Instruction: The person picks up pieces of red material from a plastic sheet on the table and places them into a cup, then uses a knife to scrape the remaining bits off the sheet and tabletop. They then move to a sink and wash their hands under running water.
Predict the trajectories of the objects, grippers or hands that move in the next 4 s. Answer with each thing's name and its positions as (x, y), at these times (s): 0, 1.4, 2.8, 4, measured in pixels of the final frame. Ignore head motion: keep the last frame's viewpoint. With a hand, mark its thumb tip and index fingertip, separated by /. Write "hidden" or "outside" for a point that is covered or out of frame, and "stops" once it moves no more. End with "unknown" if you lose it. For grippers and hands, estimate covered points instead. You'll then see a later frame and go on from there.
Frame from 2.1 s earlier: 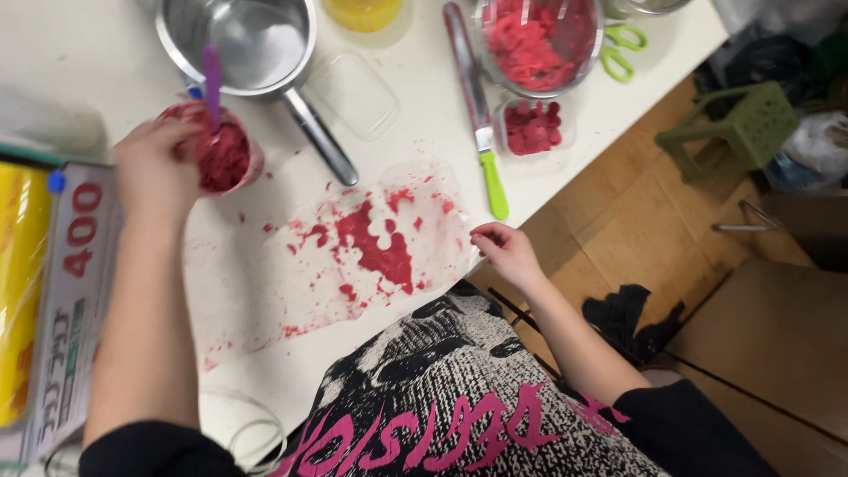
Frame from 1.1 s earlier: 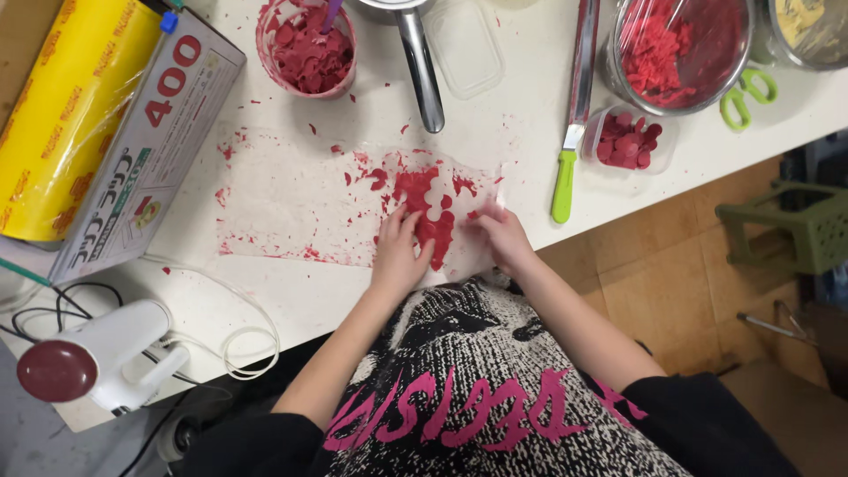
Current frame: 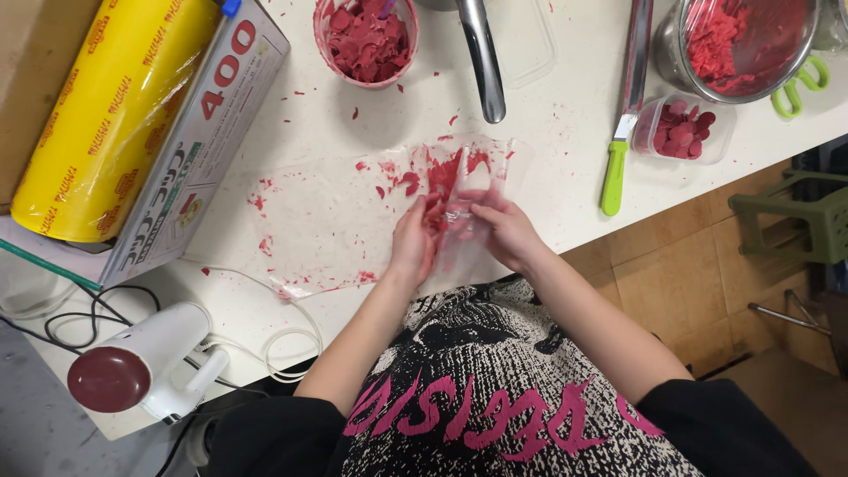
clear plastic sheet with red smears: (378, 219) (395, 216) (395, 216) (371, 208)
bunch of thin red scraps: (437, 205) (473, 229) (364, 15) hidden
left hand: (421, 198)/(439, 194) (470, 225)/(485, 216) (353, 9)/(342, 28) (466, 221)/(423, 187)
right hand: (474, 205)/(459, 195) (496, 217)/(500, 196) (643, 157)/(636, 149) (481, 199)/(471, 198)

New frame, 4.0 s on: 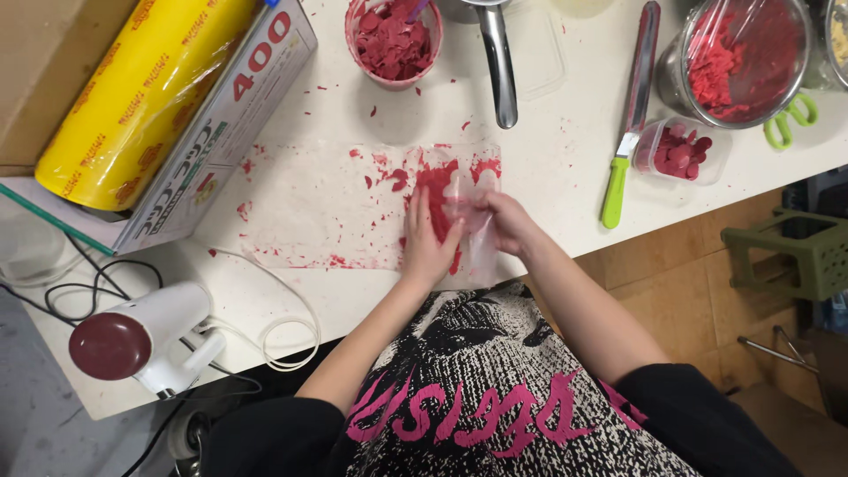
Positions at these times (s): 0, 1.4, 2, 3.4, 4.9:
clear plastic sheet with red smears: (371, 209) (379, 198) (384, 195) (409, 202) (409, 202)
left hand: (462, 224)/(424, 188) (437, 172)/(429, 160) (437, 171)/(442, 175) (391, 163)/(437, 148) (439, 218)/(431, 206)
right hand: (479, 204)/(469, 203) (474, 194)/(442, 178) (479, 201)/(447, 197) (444, 233)/(441, 202) (536, 235)/(555, 203)

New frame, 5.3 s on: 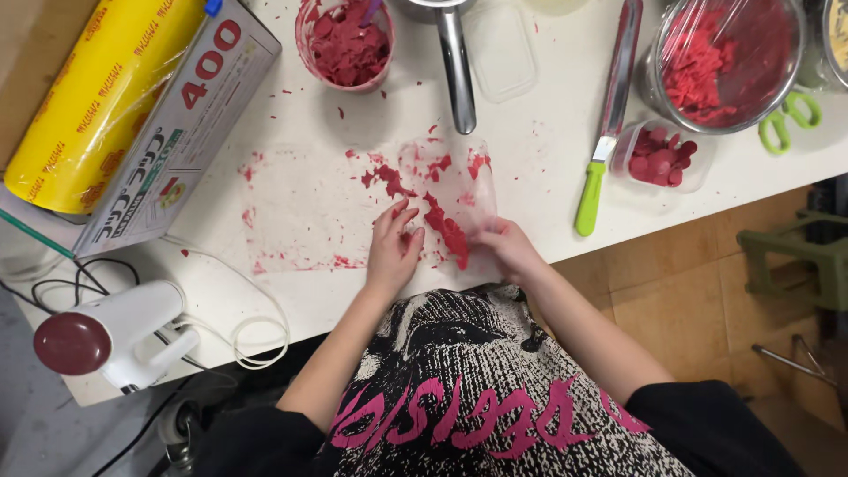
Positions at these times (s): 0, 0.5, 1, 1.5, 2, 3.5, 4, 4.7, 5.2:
clear plastic sheet with red smears: (368, 209) (338, 213) (347, 211) (358, 210) (358, 205) (358, 214) (365, 223) (369, 224) (381, 209)
bunch of thin red scraps: (448, 232) (433, 236) (419, 240) (410, 219) (414, 211) (415, 224) (417, 229) (418, 230) (411, 218)
left hand: (421, 234)/(415, 213) (394, 214)/(395, 198) (395, 212)/(399, 200) (404, 206)/(413, 198) (390, 200)/(408, 200) (405, 210)/(414, 204) (421, 219)/(425, 216) (422, 218)/(430, 221) (414, 207)/(422, 209)
right hand: (472, 239)/(465, 232) (416, 236)/(403, 222) (438, 212)/(434, 213) (459, 205)/(452, 206) (484, 209)/(480, 206) (437, 217)/(436, 196) (451, 214)/(454, 196) (449, 210)/(454, 192) (487, 201)/(536, 149)

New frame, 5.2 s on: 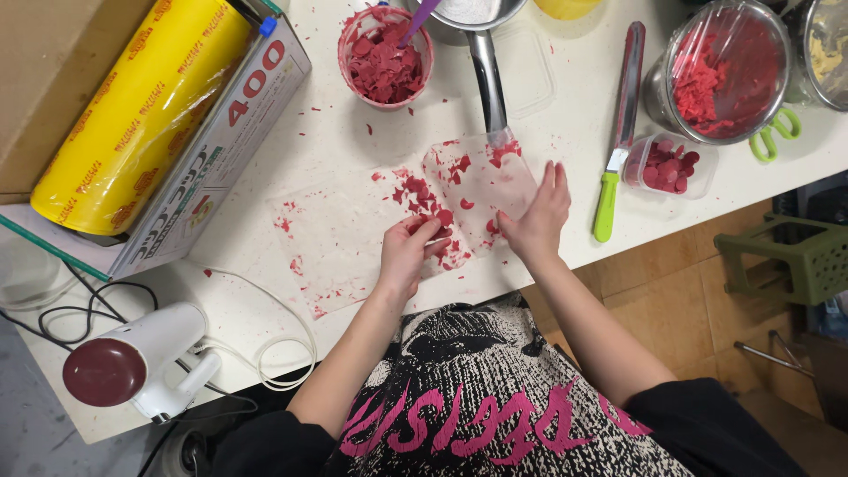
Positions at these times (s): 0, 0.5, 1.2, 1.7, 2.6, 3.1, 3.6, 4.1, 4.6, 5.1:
clear plastic sheet with red smears: (404, 223) (401, 234) (391, 238) (391, 238) (391, 238) (391, 238) (391, 238) (391, 238) (381, 244) (420, 230)
small red disc: hidden hidden hidden (429, 223) (431, 224) (430, 225) (403, 206) (422, 197) (429, 195) (420, 206)
bunch of thin red scraps: (427, 232) (418, 232) (412, 238) (423, 241) (425, 245) (425, 245) (401, 220) (425, 211) (429, 210) (417, 222)
left hand: (434, 221)/(441, 222) (417, 223)/(421, 224) (404, 225)/(408, 225) (419, 227)/(425, 227) (424, 227)/(429, 229) (421, 228)/(426, 227) (400, 213)/(405, 212) (413, 203)/(421, 199) (420, 198)/(431, 195) (413, 205)/(417, 205)
right hand: (501, 213)/(549, 163) (481, 246)/(482, 217) (443, 231)/(437, 227) (444, 228)/(439, 230) (441, 234)/(439, 235) (443, 235)/(440, 236) (457, 137)/(450, 139) (457, 87)/(449, 60) (487, 220)/(483, 222) (562, 172)/(569, 155)

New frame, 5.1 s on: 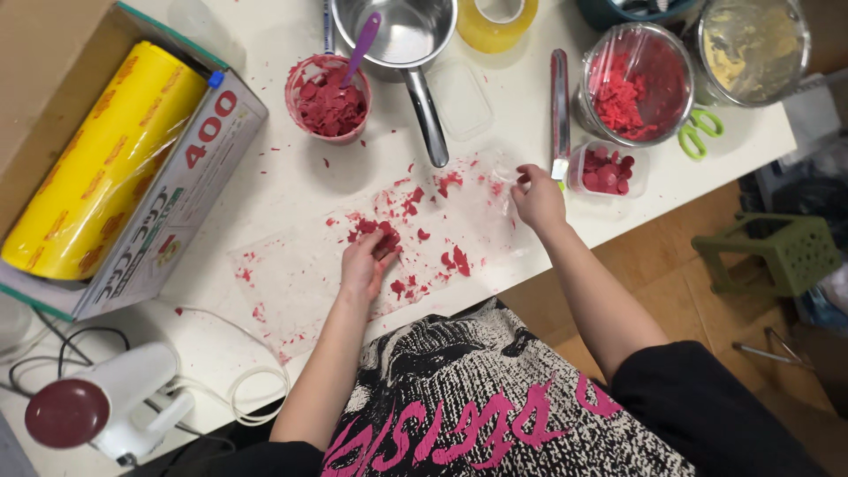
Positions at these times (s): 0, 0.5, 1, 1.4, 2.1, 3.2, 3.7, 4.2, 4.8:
small red disc: (386, 231) (420, 232) (402, 228) (416, 233) (402, 233) (421, 220) hidden hidden hidden
bunch of thin red scraps: (384, 246) (413, 249) (404, 247) (402, 249) (400, 252) hidden hidden hidden (395, 251)
left hand: (378, 231)/(384, 230) (415, 235)/(418, 234) (396, 234)/(401, 231) (406, 237)/(411, 235) (395, 238)/(402, 235) (413, 201)/(421, 199) unknown
right hand: (515, 186)/(520, 171) (433, 223)/(426, 225) (435, 231)/(434, 222) (431, 221)/(421, 226) (437, 231)/(430, 214) (422, 193)/(415, 197) unknown

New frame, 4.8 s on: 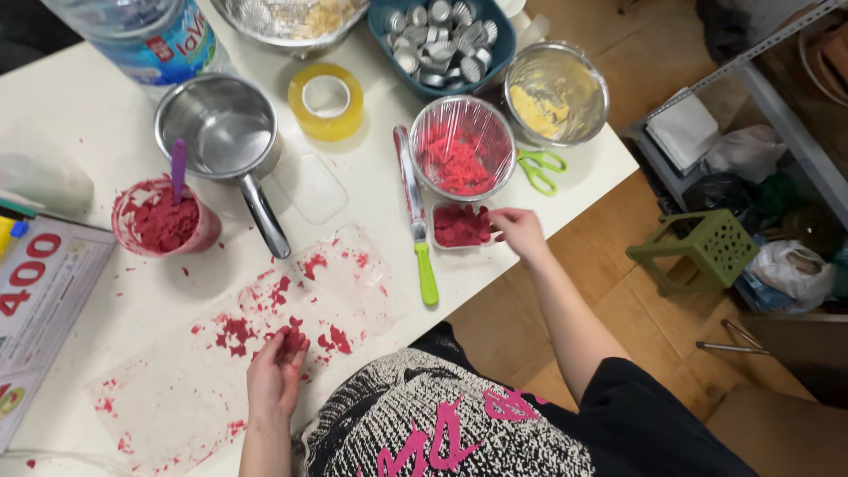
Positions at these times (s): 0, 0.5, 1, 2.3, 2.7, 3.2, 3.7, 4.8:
clear plastic sheet with red smears: (245, 358) (245, 358) (245, 358) (245, 358) (235, 361) (223, 369) (222, 362) (236, 385)
bunch of thin red scraps: (289, 344) (212, 305) (164, 226) hidden hidden hidden hidden hidden
small bunch of red flakes: (337, 341) (337, 341) (337, 341) (337, 341) (337, 341) (317, 347) (310, 339) (253, 345)
left hand: (275, 337)/(285, 331) (206, 302)/(212, 291) (162, 226)/(178, 217) (313, 358)/(297, 342) (332, 353)/(307, 334) (333, 344)/(300, 323) (300, 336)/(307, 327) (255, 333)/(250, 332)
right hand: (492, 215)/(485, 217) (421, 274)/(413, 275) (348, 254)/(340, 254) (384, 318)/(400, 264) (362, 316)/(365, 313) (332, 320)/(326, 319) (332, 315)/(324, 314) (355, 311)/(362, 265)

